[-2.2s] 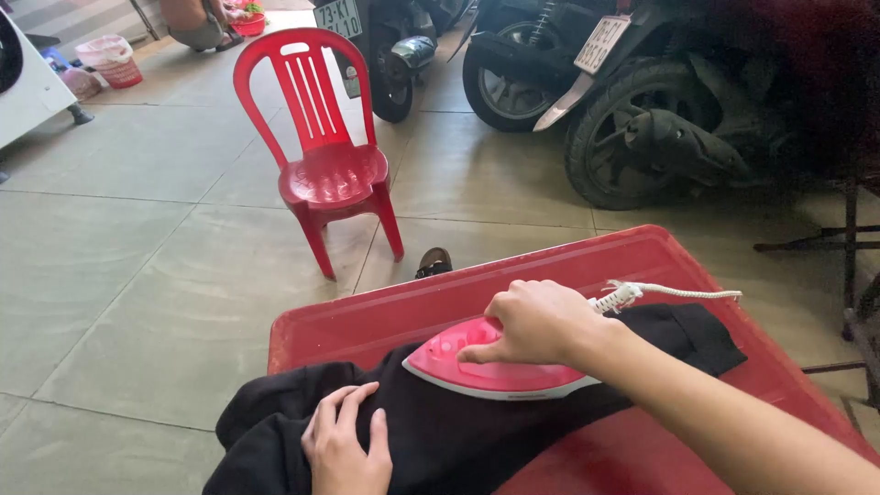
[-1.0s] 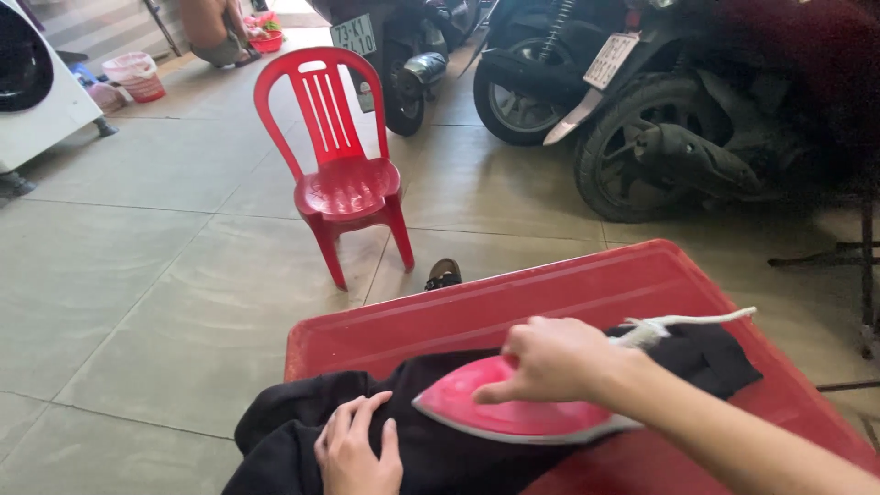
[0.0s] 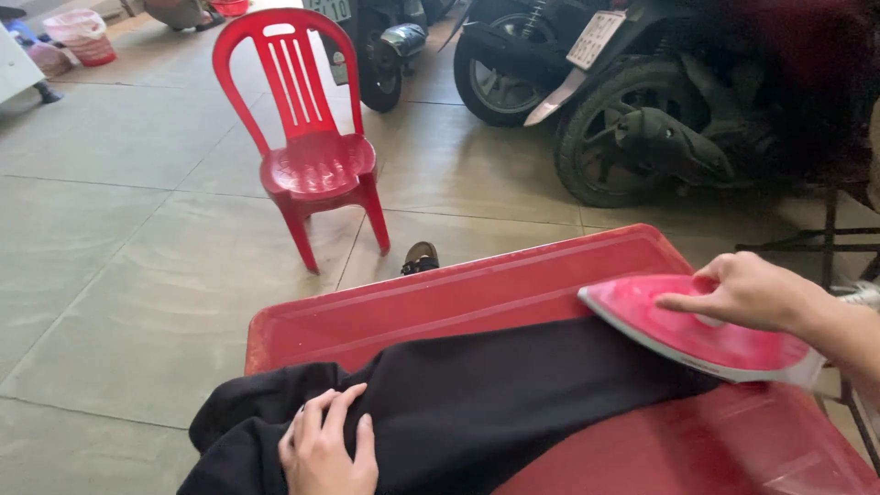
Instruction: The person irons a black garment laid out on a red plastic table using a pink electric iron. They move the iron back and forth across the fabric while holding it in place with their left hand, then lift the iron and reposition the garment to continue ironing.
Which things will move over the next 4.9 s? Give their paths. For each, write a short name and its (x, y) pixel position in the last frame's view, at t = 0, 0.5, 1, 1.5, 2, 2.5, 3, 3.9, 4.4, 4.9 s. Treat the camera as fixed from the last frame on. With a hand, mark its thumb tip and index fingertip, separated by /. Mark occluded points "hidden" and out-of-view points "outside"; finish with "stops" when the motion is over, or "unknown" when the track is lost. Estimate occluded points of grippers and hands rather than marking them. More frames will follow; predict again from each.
pink electric iron: (701, 330) (694, 327) (668, 336) (651, 356) (632, 355) (577, 381) (543, 386) (514, 382) (510, 392) (509, 380)
left hand: (367, 421)/(361, 386) (367, 422)/(362, 387) (366, 422)/(361, 388) (367, 422)/(362, 388) (435, 450)/(376, 376) (435, 457)/(379, 376) (382, 425)/(378, 380) stops
right hand: (657, 307)/(726, 313) (647, 297)/(716, 307) (624, 329)/(693, 316) (620, 358)/(687, 336) (584, 342)/(658, 342) (550, 390)/(610, 359) (513, 389)/(574, 360) (471, 379)/(545, 357) (481, 400)/(546, 367) (466, 376)/(536, 364)

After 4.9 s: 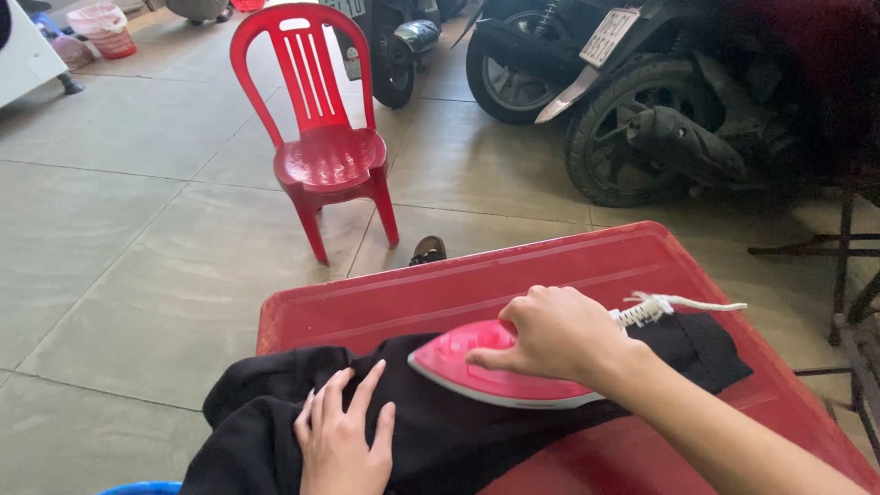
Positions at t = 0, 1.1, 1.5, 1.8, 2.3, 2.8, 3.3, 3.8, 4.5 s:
right hand: (467, 360)/(536, 351) (464, 356)/(532, 352) (458, 341)/(527, 350) (460, 339)/(530, 348) (457, 338)/(528, 348) (456, 346)/(522, 350) (455, 346)/(520, 346) (453, 358)/(525, 354) (449, 362)/(524, 356)

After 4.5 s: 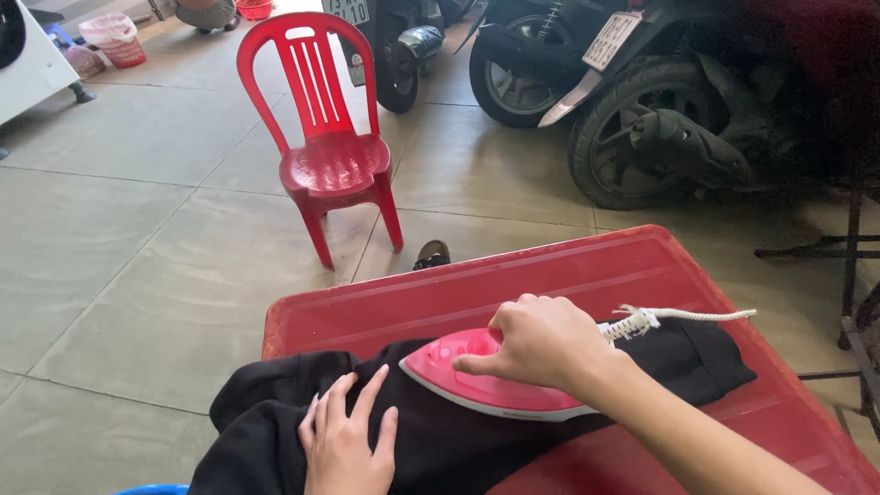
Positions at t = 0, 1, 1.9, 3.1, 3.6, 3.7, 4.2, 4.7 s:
right hand: (450, 366)/(524, 360) (448, 362)/(521, 362) (447, 353)/(511, 353) (441, 351)/(510, 355) (441, 349)/(503, 353) (440, 349)/(505, 354) (442, 350)/(513, 356) (443, 357)/(507, 356)

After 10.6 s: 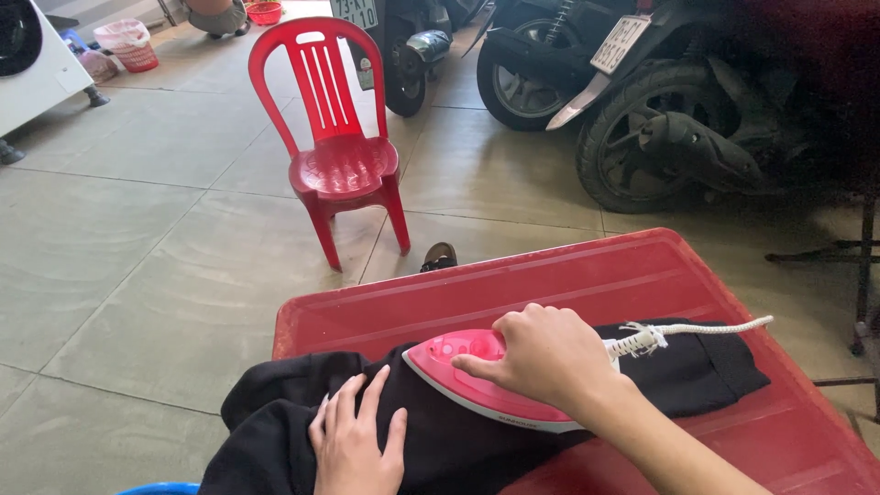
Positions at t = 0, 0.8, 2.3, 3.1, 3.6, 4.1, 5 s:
pink electric iron: (499, 378) (500, 375) (499, 380) (498, 392) (679, 367) (694, 374) (658, 361)
black garment: (448, 429) (448, 429) (448, 429) (448, 429) (438, 423) (439, 406) (443, 397)
left hand: (400, 412)/(385, 371) (400, 412)/(385, 370) (400, 412)/(385, 369) (399, 414)/(385, 368) (374, 425)/(388, 354) (355, 423)/(373, 382) (446, 477)/(485, 446)
right hand: (453, 364)/(522, 365) (452, 350)/(522, 361) (454, 364)/(521, 366) (458, 392)/(534, 382) (616, 323)/(684, 363) (634, 331)/(706, 364) (593, 323)/(670, 355)

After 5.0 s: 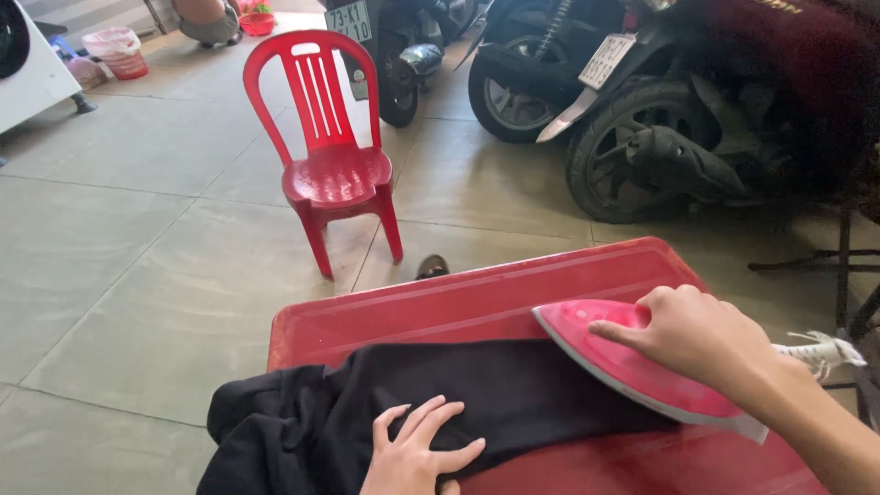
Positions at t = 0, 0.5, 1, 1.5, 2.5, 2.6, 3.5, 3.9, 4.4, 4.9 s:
pink electric iron: (648, 363) (664, 372) (661, 355) (645, 343) (673, 355) (669, 357) (604, 349) (607, 347) (609, 352) (604, 357)
left hand: (442, 483)/(481, 451) (444, 482)/(462, 468) (450, 471)/(460, 408) (463, 471)/(459, 401) (421, 394)/(405, 384) (422, 408)/(404, 379) (449, 452)/(407, 363) (423, 413)/(406, 365) stops
right hand: (585, 327)/(659, 357) (611, 339)/(687, 360) (611, 334)/(686, 336) (602, 332)/(669, 324) (628, 337)/(696, 347) (622, 335)/(687, 349) (569, 339)/(638, 332) (565, 332)/(628, 339) (568, 340)/(639, 343) (563, 352)/(628, 350)

